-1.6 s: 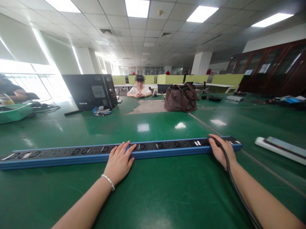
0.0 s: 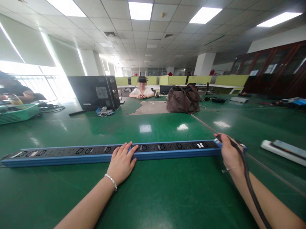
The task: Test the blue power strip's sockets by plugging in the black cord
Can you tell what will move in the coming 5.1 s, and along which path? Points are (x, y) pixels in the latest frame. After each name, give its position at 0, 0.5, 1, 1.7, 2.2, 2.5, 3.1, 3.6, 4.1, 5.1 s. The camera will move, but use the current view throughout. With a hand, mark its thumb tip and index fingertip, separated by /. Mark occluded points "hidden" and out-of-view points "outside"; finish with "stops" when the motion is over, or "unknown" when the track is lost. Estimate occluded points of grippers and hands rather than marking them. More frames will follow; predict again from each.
black power cord with plug: (230, 176) (226, 174) (185, 176) (163, 181) (160, 183) (160, 182) (160, 183) stops
left hand: (133, 158)/(137, 146) (134, 158)/(137, 147) (134, 158)/(138, 146) (135, 158)/(138, 146) (135, 158)/(138, 146) (135, 158)/(138, 146) (135, 158)/(138, 147) (135, 158)/(138, 146) (136, 155)/(137, 147) (156, 145)/(155, 146)

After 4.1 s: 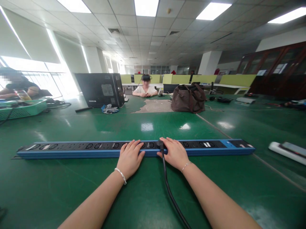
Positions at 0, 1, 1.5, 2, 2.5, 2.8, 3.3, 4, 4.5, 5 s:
black power cord with plug: (166, 179) (165, 180) (165, 181) (165, 179) (165, 179) (162, 171) (121, 180) (124, 183) (126, 184) (126, 185)
left hand: (143, 151)/(144, 144) (162, 143)/(162, 143) (162, 142)/(161, 143) (162, 143)/(161, 142) (162, 140)/(161, 139) (161, 125)/(159, 124) (131, 140)/(130, 141) (134, 142)/(133, 141) stops

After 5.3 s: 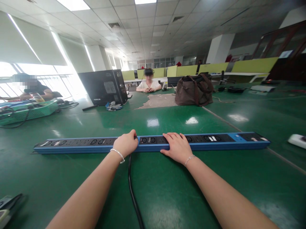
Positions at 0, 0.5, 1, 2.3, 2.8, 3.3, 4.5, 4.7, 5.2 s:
black power cord with plug: (130, 179) (130, 179) (131, 179) (96, 174) (95, 181) (96, 181) (96, 185) stops
left hand: (136, 139)/(135, 138) (136, 138)/(135, 138) (138, 137)/(135, 139) (105, 124)/(105, 125) (107, 135)/(107, 137) (107, 136)/(107, 138) (112, 138)/(110, 139) stops
right hand: (162, 149)/(163, 135) (162, 149)/(163, 135) (155, 151)/(153, 139) (158, 149)/(154, 139) stops

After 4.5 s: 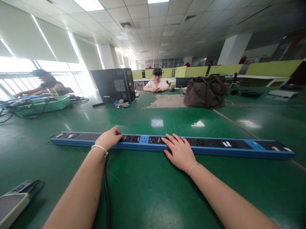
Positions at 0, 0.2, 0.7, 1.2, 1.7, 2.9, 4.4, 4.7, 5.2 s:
black power cord with plug: (105, 179) (107, 180) (106, 180) (105, 177) (108, 179) (108, 178) (58, 176) (57, 181) (58, 181)
left hand: (121, 135)/(119, 135) (121, 135)/(118, 135) (121, 135)/(119, 135) (121, 135)/(119, 135) (120, 135)/(119, 136) (120, 134)/(119, 135) (73, 122)/(71, 125) (74, 131)/(72, 134) (80, 130)/(76, 132)

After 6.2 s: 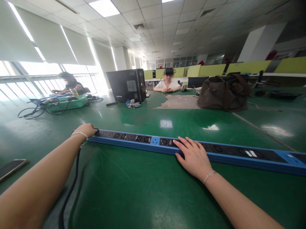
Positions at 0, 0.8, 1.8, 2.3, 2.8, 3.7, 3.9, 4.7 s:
black power cord with plug: (76, 176) (77, 178) (77, 177) (77, 173) (83, 170) (106, 173) (106, 174) (107, 177)
left hand: (97, 130)/(93, 132) (97, 131)/(93, 132) (99, 131)/(92, 132) (96, 128)/(91, 131) (93, 126)/(89, 132) (130, 130)/(125, 135) (130, 131)/(125, 134) (131, 136)/(129, 137)

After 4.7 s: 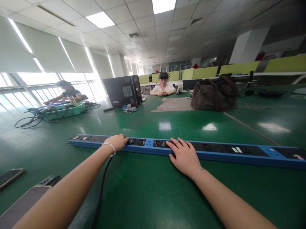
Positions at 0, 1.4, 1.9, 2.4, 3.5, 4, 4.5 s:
black power cord with plug: (103, 181) (103, 183) (106, 186) (105, 182) (106, 182) (108, 179) (128, 182)
left hand: (126, 140)/(125, 141) (127, 138)/(123, 142) (127, 139)/(124, 141) (126, 140)/(125, 141) (126, 140)/(124, 141) (124, 133)/(122, 140) (147, 138)/(143, 143)

